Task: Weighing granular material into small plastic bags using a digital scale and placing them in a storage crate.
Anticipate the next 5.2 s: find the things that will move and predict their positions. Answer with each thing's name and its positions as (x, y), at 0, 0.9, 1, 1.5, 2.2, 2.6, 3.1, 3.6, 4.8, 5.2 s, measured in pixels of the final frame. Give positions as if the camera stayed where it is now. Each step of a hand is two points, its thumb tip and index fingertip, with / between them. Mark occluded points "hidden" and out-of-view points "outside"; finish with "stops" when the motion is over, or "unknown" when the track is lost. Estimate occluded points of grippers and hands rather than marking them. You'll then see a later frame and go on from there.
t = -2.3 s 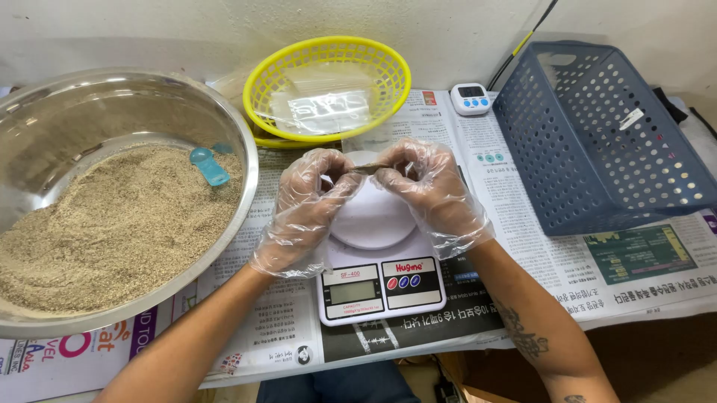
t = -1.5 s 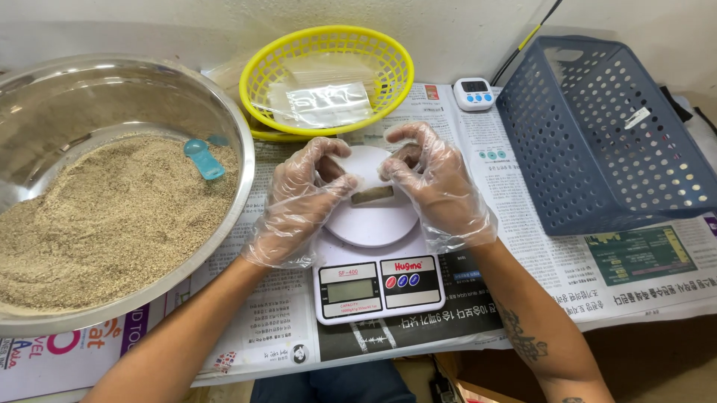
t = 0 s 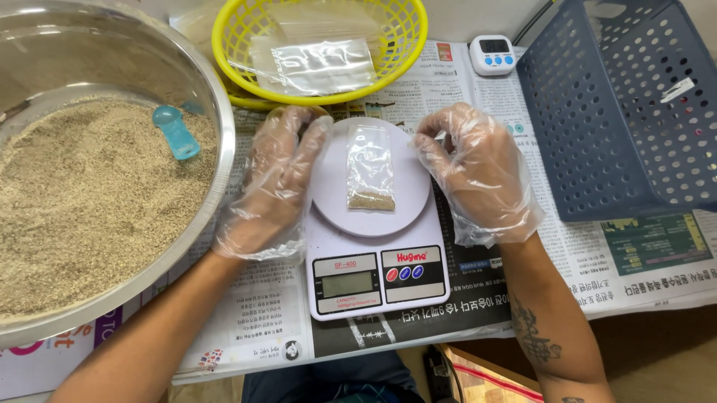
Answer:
small clear plastic bag with granules: (370, 168) (370, 168) (370, 168) (370, 168) (370, 168) (370, 168) (344, 170) (353, 172) (364, 170) (364, 164)
left hand: (326, 138)/(331, 117) (306, 162)/(326, 124) (307, 152)/(327, 122) (305, 154)/(324, 124) (339, 149)/(300, 108) (338, 148)/(322, 125) (348, 143)/(309, 117) (358, 146)/(347, 144) (365, 174)/(359, 177) (366, 164)/(363, 163)
right hand: (411, 128)/(423, 130) (403, 303)/(392, 277) (395, 312)/(390, 275) (397, 302)/(391, 275) (437, 227)/(438, 211) (410, 197)/(406, 175) (367, 193)/(349, 182) (366, 171)/(381, 135) (372, 179)/(372, 157) (374, 170)/(372, 166)

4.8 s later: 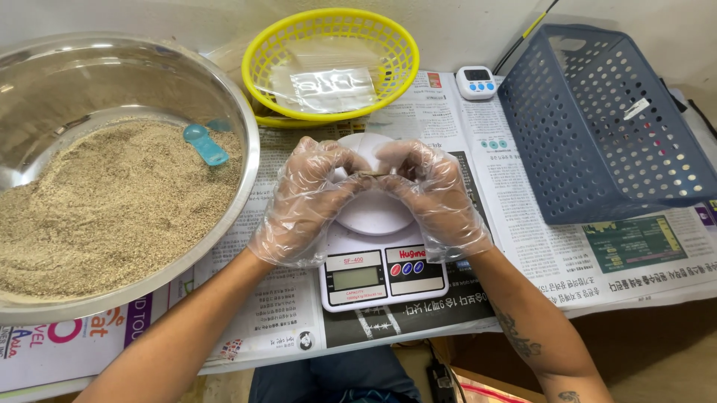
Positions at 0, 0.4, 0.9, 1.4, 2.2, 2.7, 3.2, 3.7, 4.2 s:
small clear plastic bag with granules: (371, 174) (371, 169) (379, 168) (386, 163) (522, 137) (675, 72) (634, 95) (589, 98) (569, 92)
left hand: (374, 172)/(368, 177) (374, 165)/(371, 166) (373, 165)/(372, 159) (371, 163)/(366, 166) (520, 120)/(522, 128) (669, 36)/(647, 38) (632, 72)/(626, 71) (577, 66)/(575, 71) (590, 53)/(570, 50)
right hand: (378, 180)/(378, 162) (380, 171)/(378, 169) (382, 175)/(380, 168) (400, 154)/(395, 146) (517, 126)/(515, 121) (689, 68)/(688, 68) (630, 94)/(649, 97) (589, 113)/(592, 113) (553, 129)/(559, 117)

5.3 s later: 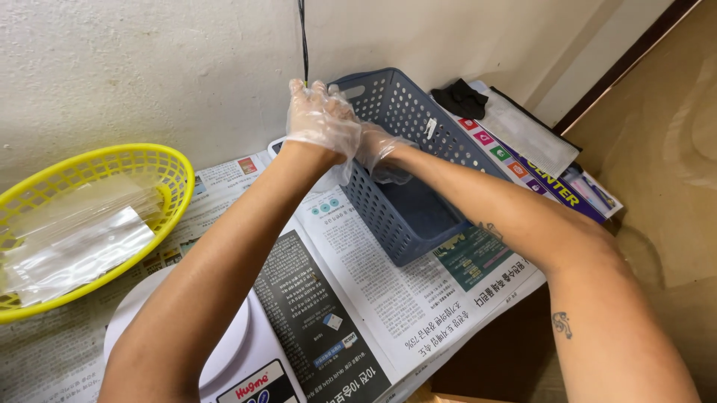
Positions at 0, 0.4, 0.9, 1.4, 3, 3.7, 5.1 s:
small clear plastic bag with granules: (356, 134) (354, 132) (351, 129) (348, 128) (332, 131) stops
small clear plastic bag: hidden hidden hidden hidden hidden (96, 212) outside
left hand: (348, 147)/(343, 115) (336, 138)/(336, 109) (339, 120)/(339, 95) (336, 125)/(334, 82) outside (84, 229)/(64, 222) (37, 367)/(44, 354)
right hand: (359, 163)/(360, 160) (357, 172)/(365, 161) (358, 173)/(368, 154) (367, 172)/(359, 150) outside/(33, 323) (128, 201)/(104, 187) outside

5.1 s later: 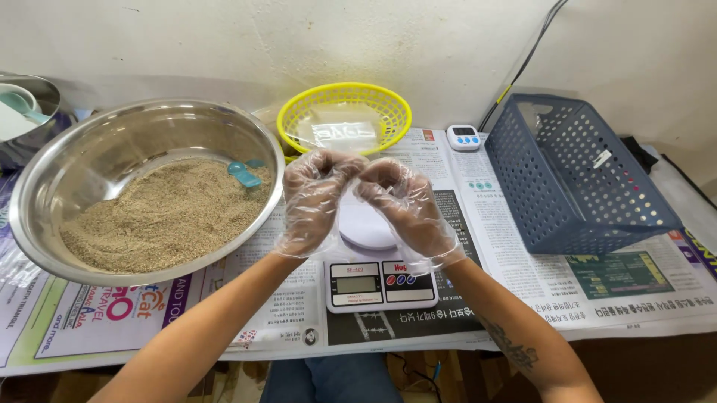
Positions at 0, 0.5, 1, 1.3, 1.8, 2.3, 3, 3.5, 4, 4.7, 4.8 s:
small clear plastic bag: (354, 188) (356, 180) (346, 184) (346, 193) (347, 188) (356, 179) (349, 193) (351, 190) (346, 182) (345, 209) (345, 210)
left hand: (362, 154)/(361, 152) (355, 171)/(357, 178) (349, 181)/(350, 196) (348, 182)/(346, 199) (344, 181)/(336, 201) (369, 200)/(342, 150) (348, 181)/(354, 171) (363, 175)/(341, 176) (352, 174)/(347, 171) (365, 208)/(367, 181) (368, 210)/(370, 182)
right hand: (349, 183)/(352, 175) (354, 158)/(358, 140) (355, 175)/(362, 155) (351, 180)/(356, 159) (352, 177)/(360, 165) (368, 164)/(369, 165) (360, 199)/(332, 187) (346, 188)/(329, 198) (332, 204)/(332, 193) (372, 215)/(363, 210) (367, 211)/(358, 207)

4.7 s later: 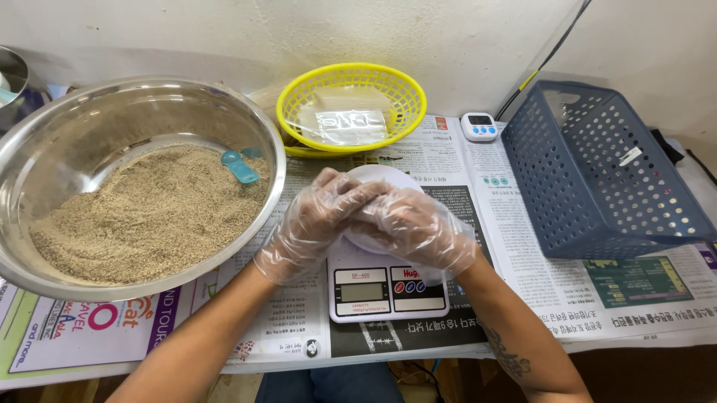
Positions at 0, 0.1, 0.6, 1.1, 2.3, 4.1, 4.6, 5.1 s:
small clear plastic bag: (353, 210) (353, 213) (348, 211) (352, 206) (22, 97) (34, 103) (51, 108) (86, 121)
translucent blue measuring scoop: (240, 167) (240, 167) (240, 167) (240, 167) (207, 174) (156, 177) (141, 139) (124, 205)
left hand: (377, 216)/(381, 186) (381, 219)/(385, 188) (358, 190)/(343, 196) (377, 208)/(354, 205) (10, 78)/(4, 95) (29, 91)/(4, 94) (37, 96)/(28, 104) (92, 129)/(41, 97)
right hand: (380, 215)/(371, 209) (376, 212)/(366, 206) (338, 238)/(332, 217) (344, 220)/(344, 218) (231, 149)/(224, 162) (192, 154)/(201, 154) (167, 138)/(184, 150) (139, 180)/(184, 185)

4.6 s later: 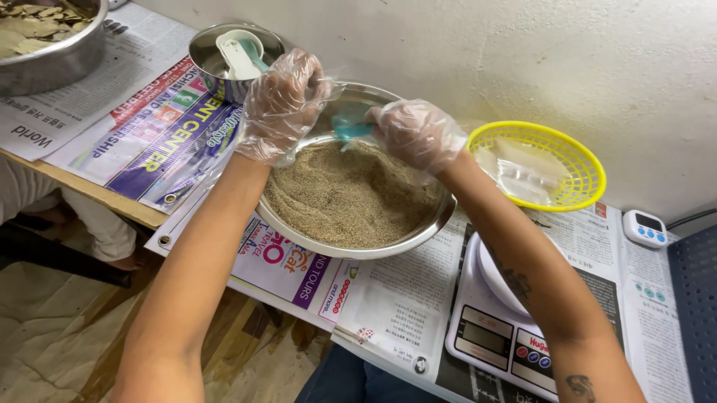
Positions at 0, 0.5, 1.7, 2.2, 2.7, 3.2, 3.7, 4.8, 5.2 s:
small clear plastic bag: (325, 90) (329, 103) (345, 111) (350, 124) (385, 111) (380, 124) (376, 115) (365, 106) (373, 104)
translucent blue measuring scoop: (354, 129) (348, 175) (366, 125) (407, 168) (436, 161) (437, 129) (425, 101) (409, 74) (409, 66)
left hand: (322, 79)/(315, 82) (326, 110)/(317, 79) (336, 95)/(325, 94) (335, 119)/(324, 116) (373, 104)/(371, 81) (375, 135)/(361, 129) (395, 132)/(397, 123) (365, 75)/(391, 114) (364, 74)/(397, 116)
right hand: (374, 135)/(379, 148) (372, 162)/(392, 176) (385, 127)/(400, 129) (406, 171)/(398, 156) (468, 143)/(449, 145) (482, 113)/(462, 116) (467, 90)/(453, 91) (460, 52)/(439, 55) (458, 45)/(438, 48)

